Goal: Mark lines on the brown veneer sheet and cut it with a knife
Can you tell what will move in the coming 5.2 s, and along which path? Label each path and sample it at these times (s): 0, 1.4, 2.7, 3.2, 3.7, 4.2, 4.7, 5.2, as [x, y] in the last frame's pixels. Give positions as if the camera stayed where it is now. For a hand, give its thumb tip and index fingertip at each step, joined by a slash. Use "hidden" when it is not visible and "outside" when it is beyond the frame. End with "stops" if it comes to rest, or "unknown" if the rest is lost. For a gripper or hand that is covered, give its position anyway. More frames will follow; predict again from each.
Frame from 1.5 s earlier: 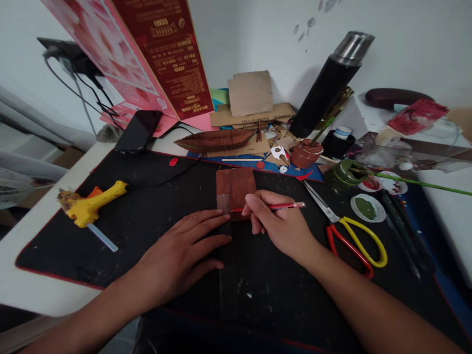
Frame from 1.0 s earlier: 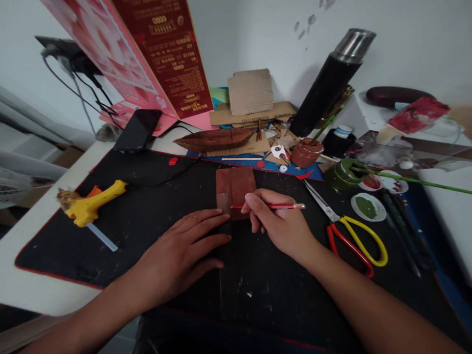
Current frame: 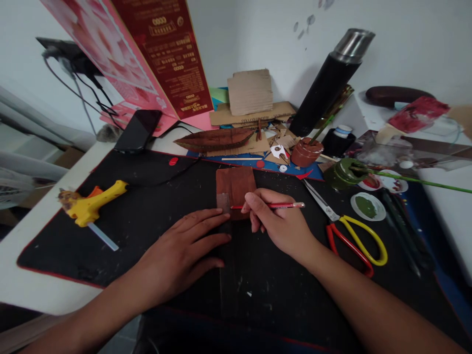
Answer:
red pencil: [269, 206] [269, 206] [269, 204] [269, 204] [268, 204] [276, 198] [286, 192] [293, 188]
clear plastic ruler: [227, 256] [227, 255] [223, 260] [223, 262] [222, 260] [223, 261] [221, 262] [238, 256]
left hand: [222, 259]/[230, 239] [222, 259]/[230, 239] [216, 248]/[222, 239] [216, 248]/[222, 239] [216, 247]/[222, 239] [216, 250]/[223, 240] [218, 262]/[224, 247] [240, 256]/[246, 257]
right hand: [245, 192]/[244, 214] [245, 192]/[244, 215] [246, 191]/[244, 213] [247, 191]/[244, 212] [245, 191]/[243, 212] [257, 182]/[252, 205] [269, 173]/[261, 196] [276, 168]/[265, 192]

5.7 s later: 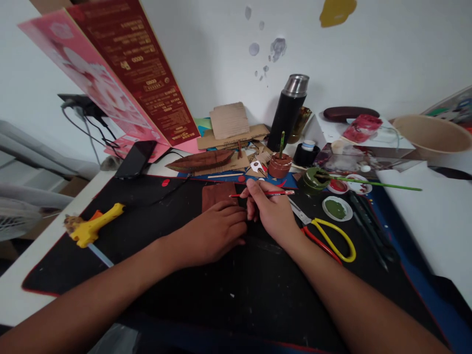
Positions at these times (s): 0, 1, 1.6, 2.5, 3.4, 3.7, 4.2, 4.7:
red pencil: [263, 194] [260, 195] [255, 199] [248, 209] [249, 205] stops
clear plastic ruler: [235, 234] [230, 248] [224, 240] [238, 230] [235, 229] stops
brown veneer sheet: [219, 201] [193, 211] stops
left hand: [243, 239]/[244, 235] [234, 244]/[237, 241] [185, 262]/[196, 253] [220, 267]/[220, 242] [193, 263]/[200, 246] [194, 264]/[203, 246] [195, 264]/[202, 241] [196, 262]/[202, 239]
right hand: [246, 177]/[243, 197] [241, 179]/[241, 199] [237, 186]/[236, 205] [228, 197]/[228, 216] [229, 191]/[231, 211] stops

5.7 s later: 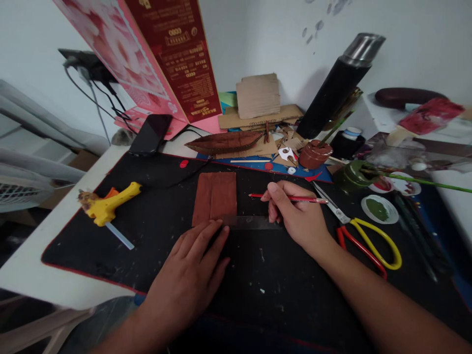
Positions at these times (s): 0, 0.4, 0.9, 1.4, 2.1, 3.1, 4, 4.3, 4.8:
red pencil: [288, 198] [288, 197] [292, 197] [264, 209] [259, 213] stops
right hand: [268, 181]/[263, 202] [266, 182]/[262, 202] [270, 179]/[266, 200] [242, 195]/[240, 218] [236, 202]/[236, 225] stops

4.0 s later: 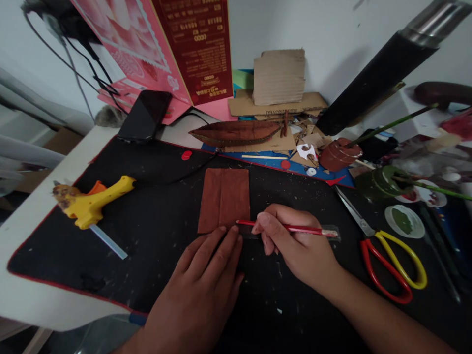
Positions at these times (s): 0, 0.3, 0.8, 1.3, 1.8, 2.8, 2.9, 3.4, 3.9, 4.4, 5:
red pencil: [287, 227] [287, 226] [286, 227] [286, 227] [297, 228] [333, 219] [337, 218] [342, 216] stops
clear plastic ruler: [282, 233] [283, 233] [283, 233] [283, 233] [285, 233] [263, 219] [262, 217] [271, 238] [274, 242] [255, 235] [225, 283]
brown veneer sheet: [225, 200] [225, 200] [225, 200] [225, 200] [225, 200] [225, 200] [225, 200] [225, 198] [225, 199] [232, 197] [239, 196]
left hand: [242, 271]/[245, 239] [243, 272]/[244, 240] [242, 271]/[245, 239] [241, 270]/[245, 240] [238, 267]/[243, 239] [238, 260]/[238, 238] [242, 253]/[234, 232] [239, 250]/[237, 237] [239, 256]/[230, 259] [216, 257]/[203, 257] [209, 216]/[195, 225]
right hand: [257, 212]/[255, 238] [258, 211]/[256, 237] [257, 212]/[255, 236] [257, 212]/[255, 236] [270, 209]/[262, 234] [309, 196]/[292, 218] [312, 195]/[294, 217] [321, 193]/[301, 216] stops

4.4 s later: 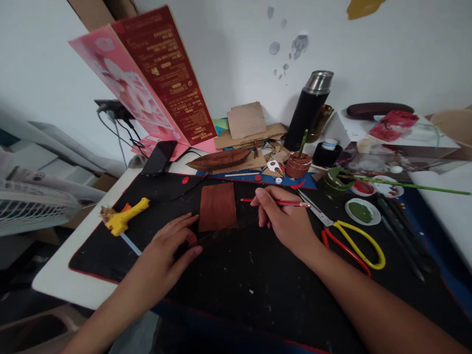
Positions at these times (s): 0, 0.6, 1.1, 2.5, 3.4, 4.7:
red pencil: [275, 203] [276, 201] [267, 207] [262, 209] [261, 210] [258, 214]
clear plastic ruler: [232, 231] [203, 261] [222, 253] stops
left hand: [199, 245]/[192, 249] [190, 211]/[185, 223] [222, 198]/[220, 201] [219, 255]/[228, 237] stops
right hand: [255, 187]/[253, 207] [257, 187]/[254, 206] [247, 194]/[247, 214] [242, 199]/[242, 217] [241, 200]/[242, 218] [237, 206]/[238, 222]

